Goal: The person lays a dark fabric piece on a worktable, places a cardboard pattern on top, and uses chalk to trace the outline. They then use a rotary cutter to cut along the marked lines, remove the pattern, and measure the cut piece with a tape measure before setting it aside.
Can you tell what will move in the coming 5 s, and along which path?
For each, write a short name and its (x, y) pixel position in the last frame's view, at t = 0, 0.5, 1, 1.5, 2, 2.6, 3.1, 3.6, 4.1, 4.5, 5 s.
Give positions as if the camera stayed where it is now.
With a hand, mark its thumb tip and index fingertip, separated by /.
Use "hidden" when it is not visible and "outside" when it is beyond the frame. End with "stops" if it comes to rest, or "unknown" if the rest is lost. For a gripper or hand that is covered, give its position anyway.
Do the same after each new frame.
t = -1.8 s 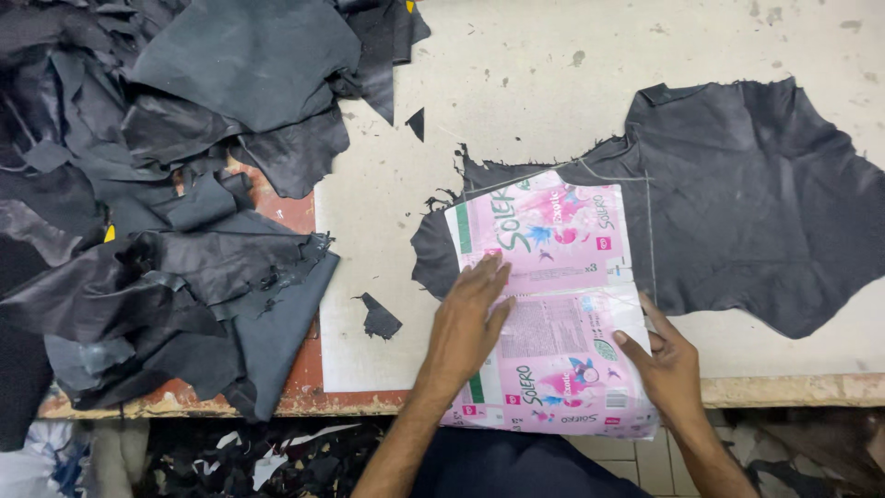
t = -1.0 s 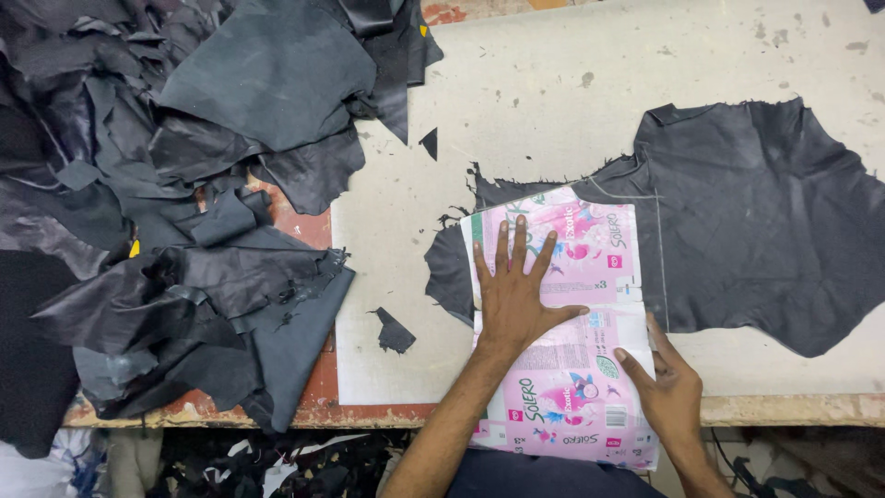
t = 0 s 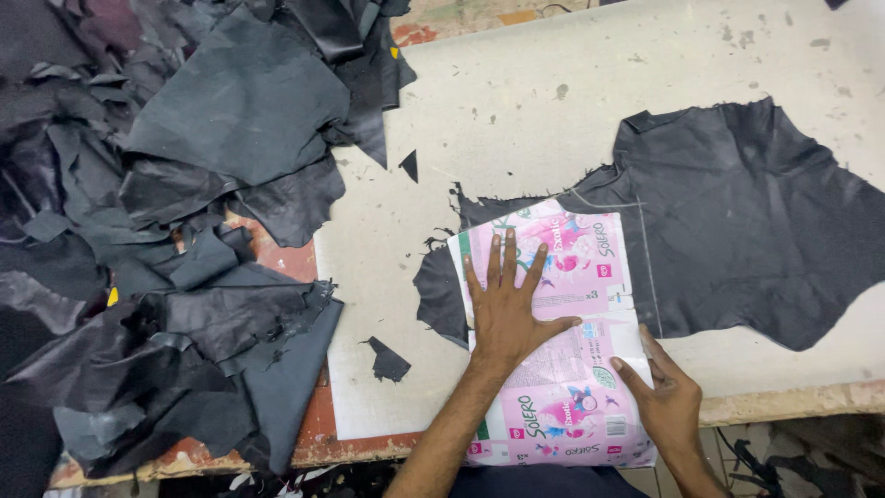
yellow tailor's chalk: hidden outside outside outside outside outside (648, 210) (566, 184) (632, 200) (624, 196) (644, 330)
left hand: (582, 326)/(544, 245) (583, 323)/(545, 245) (581, 320)/(547, 241) (573, 316)/(541, 238) (566, 313)/(538, 238) (569, 312)/(545, 237) (577, 313)/(552, 238) stops
right hand: (617, 364)/(642, 328) (615, 365)/(640, 330) (608, 359)/(635, 325) (619, 390)/(622, 351) (620, 404)/(619, 361) outside (655, 211)/(663, 195) (563, 190)/(563, 167) (650, 208)/(623, 191) (614, 204)/(626, 176) (631, 332)/(645, 306)

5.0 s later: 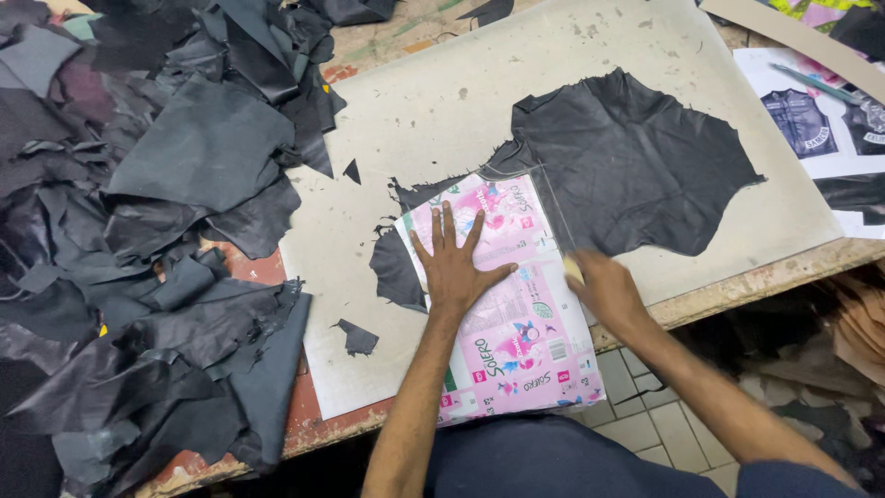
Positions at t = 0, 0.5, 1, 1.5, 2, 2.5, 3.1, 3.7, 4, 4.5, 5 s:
yellow tailor's chalk: (573, 270) (618, 271) (618, 271) (618, 271) (618, 271) (618, 271) (618, 271) (648, 262) (443, 201) (414, 208) (575, 180)
left hand: (516, 270)/(481, 211) (513, 265)/(480, 212) (457, 335)/(420, 260) (466, 339)/(410, 263) (467, 336)/(406, 261) (469, 333)/(405, 259) (468, 331)/(432, 258) (474, 324)/(456, 228) (474, 325)/(456, 223) stops
right hand: (566, 278)/(572, 253) (531, 225)/(555, 177) (500, 226)/(522, 177) (417, 264)/(431, 219) (417, 230)/(427, 183) (407, 184)/(419, 137) (610, 364)/(648, 341) (646, 263)/(664, 248) (466, 203)/(458, 193) (439, 215)/(418, 201) (592, 189)/(591, 181)

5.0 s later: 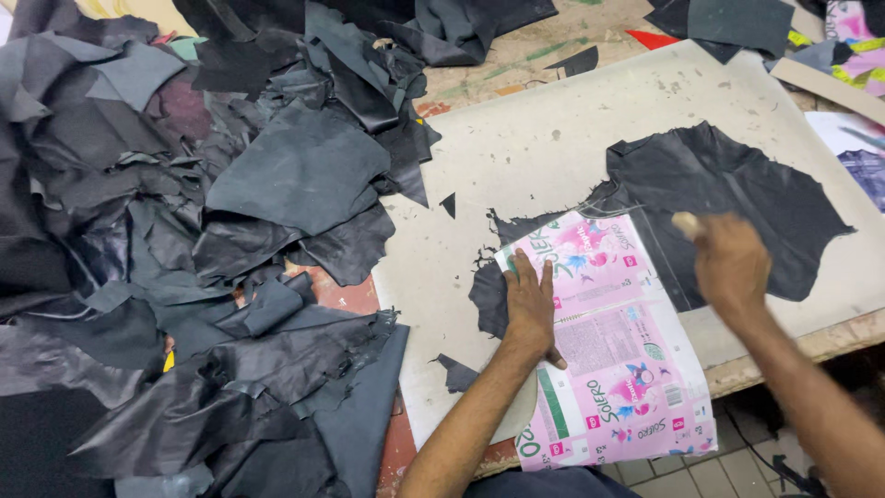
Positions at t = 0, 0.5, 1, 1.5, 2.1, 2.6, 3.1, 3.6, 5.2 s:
pink printed cardboard pattern: (606, 340) (610, 349) (609, 342) (617, 341) (611, 336) (590, 444) outside hidden (741, 47)
yellow tailor's chalk: (686, 224) (516, 237) (648, 165) (744, 370) (813, 284) stops
teal cutting knife: (863, 137) (863, 137) (863, 137) (863, 137) (863, 137) (863, 137) hidden hidden (849, 115)
left hand: (555, 373)/(542, 258) (552, 371)/(558, 263) (555, 368)/(565, 261) (548, 372)/(562, 273) (536, 368)/(525, 340) (491, 436)/(485, 428) outside (598, 384)/(583, 367) (541, 341)/(528, 331)
right hand: (692, 235)/(692, 227) (534, 238)/(519, 228) (660, 175)/(659, 165) (738, 384)/(751, 370) (691, 425)/(688, 387) outside outside unknown

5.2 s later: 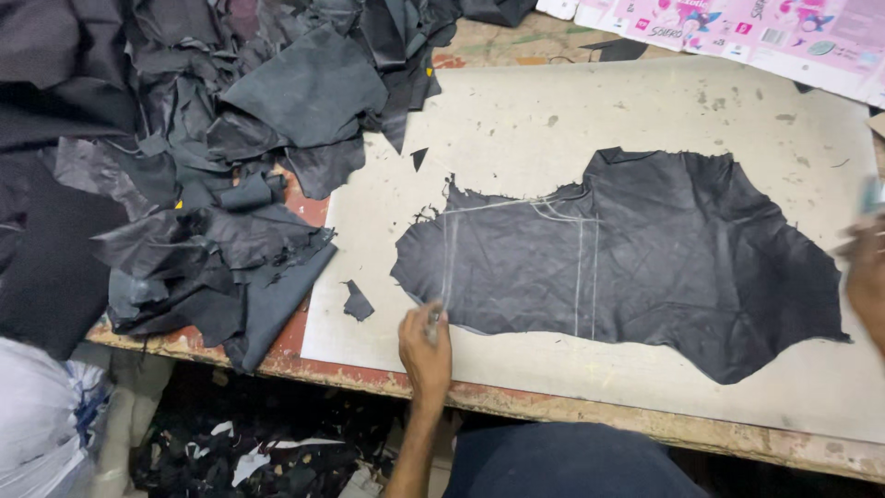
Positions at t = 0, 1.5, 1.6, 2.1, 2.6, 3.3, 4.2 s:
teal cutting knife: (871, 198) (445, 239) (446, 234) (487, 279) (496, 294) (496, 295) (452, 229)
large black leather piece: (625, 260) (602, 262) (597, 261) (600, 262) (603, 273) (606, 272) (619, 274)
left hand: (446, 313)/(440, 300) (447, 227)/(444, 203) (448, 226)/(447, 199) (435, 209)/(440, 195) (450, 237)/(436, 229) (445, 233)/(434, 230) (452, 226)/(464, 200)
right hand: (782, 255)/(785, 236) (456, 243)/(463, 223) (457, 243)/(463, 223) (489, 296)/(506, 279) (497, 315)/(512, 298) (499, 313)/(513, 298) (460, 240)/(468, 220)

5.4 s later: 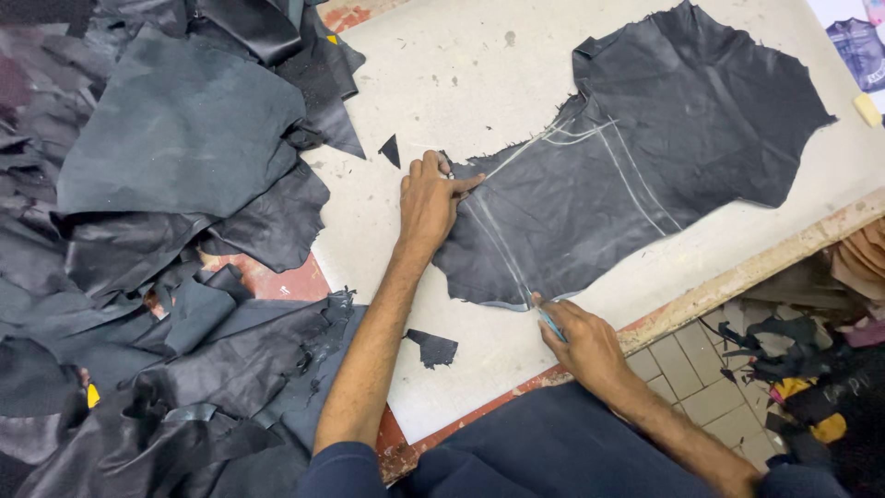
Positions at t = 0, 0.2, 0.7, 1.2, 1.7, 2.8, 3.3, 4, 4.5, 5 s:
teal cutting knife: (550, 322) (551, 348) (596, 246) (604, 166) (481, 164) (604, 70) (552, 133) (552, 138) (611, 111) (638, 96)
large black leather piece: (639, 166) (634, 165) (633, 137) (633, 137) (633, 137) (633, 137) (650, 136) (647, 143) (641, 139) (650, 134)
ragged black leather offcut with thin tail: hidden hidden (470, 257) (417, 237) (409, 243) (405, 246) (418, 230) stops
left hand: (464, 193)/(481, 178) (463, 189)/(474, 171) (441, 229)/(427, 219) (460, 174)/(430, 166) (455, 171)/(445, 174) (439, 178)/(432, 180) (522, 157)/(513, 122) (529, 143)/(549, 119) (510, 143)/(543, 118) (521, 135)/(543, 108)
right hand: (542, 327)/(536, 298) (546, 357)/(542, 324) (592, 272)/(597, 241) (605, 177)/(597, 160) (491, 159)/(476, 160) (575, 106)/(557, 101) (558, 142)/(559, 131) (568, 148)/(561, 138) (597, 123)/(574, 125) (626, 113)/(599, 112)

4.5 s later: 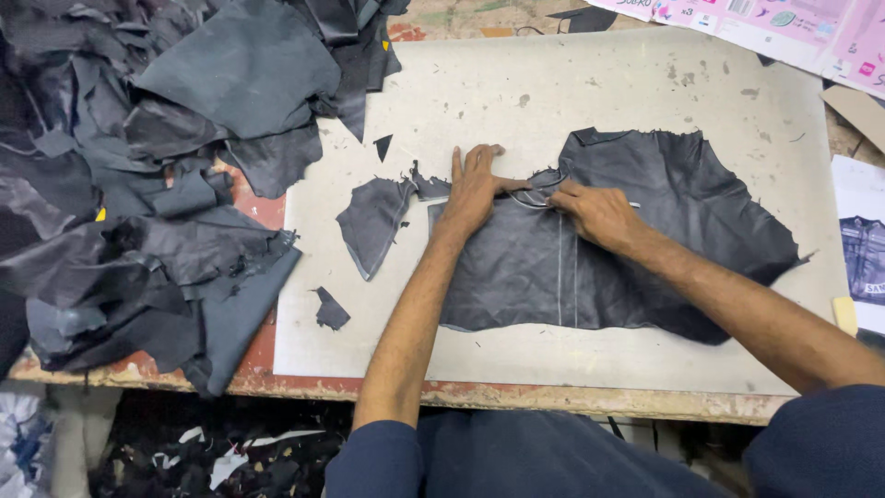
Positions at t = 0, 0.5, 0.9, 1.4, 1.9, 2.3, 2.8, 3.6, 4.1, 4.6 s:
teal cutting knife: (588, 203) (620, 202) (603, 232) (598, 313) (499, 323) (447, 320) (456, 320) (569, 324) (556, 265) (504, 300)
left hand: (490, 190)/(528, 183) (496, 187)/(526, 173) (445, 283)/(416, 265) (419, 317)/(408, 298) (416, 329)/(407, 292) (428, 330)/(428, 296) (425, 323)/(437, 299) (469, 337)/(467, 317) (465, 327)/(462, 317) (450, 305)/(414, 313)
right hand: (572, 208)/(552, 200) (603, 212)/(579, 200) (608, 248)/(604, 233) (609, 328)/(600, 308) (509, 324)/(488, 313) (460, 321)/(444, 312) (457, 330)/(443, 315) (540, 331)/(521, 313) (568, 279)/(554, 254) (513, 310)/(492, 299)

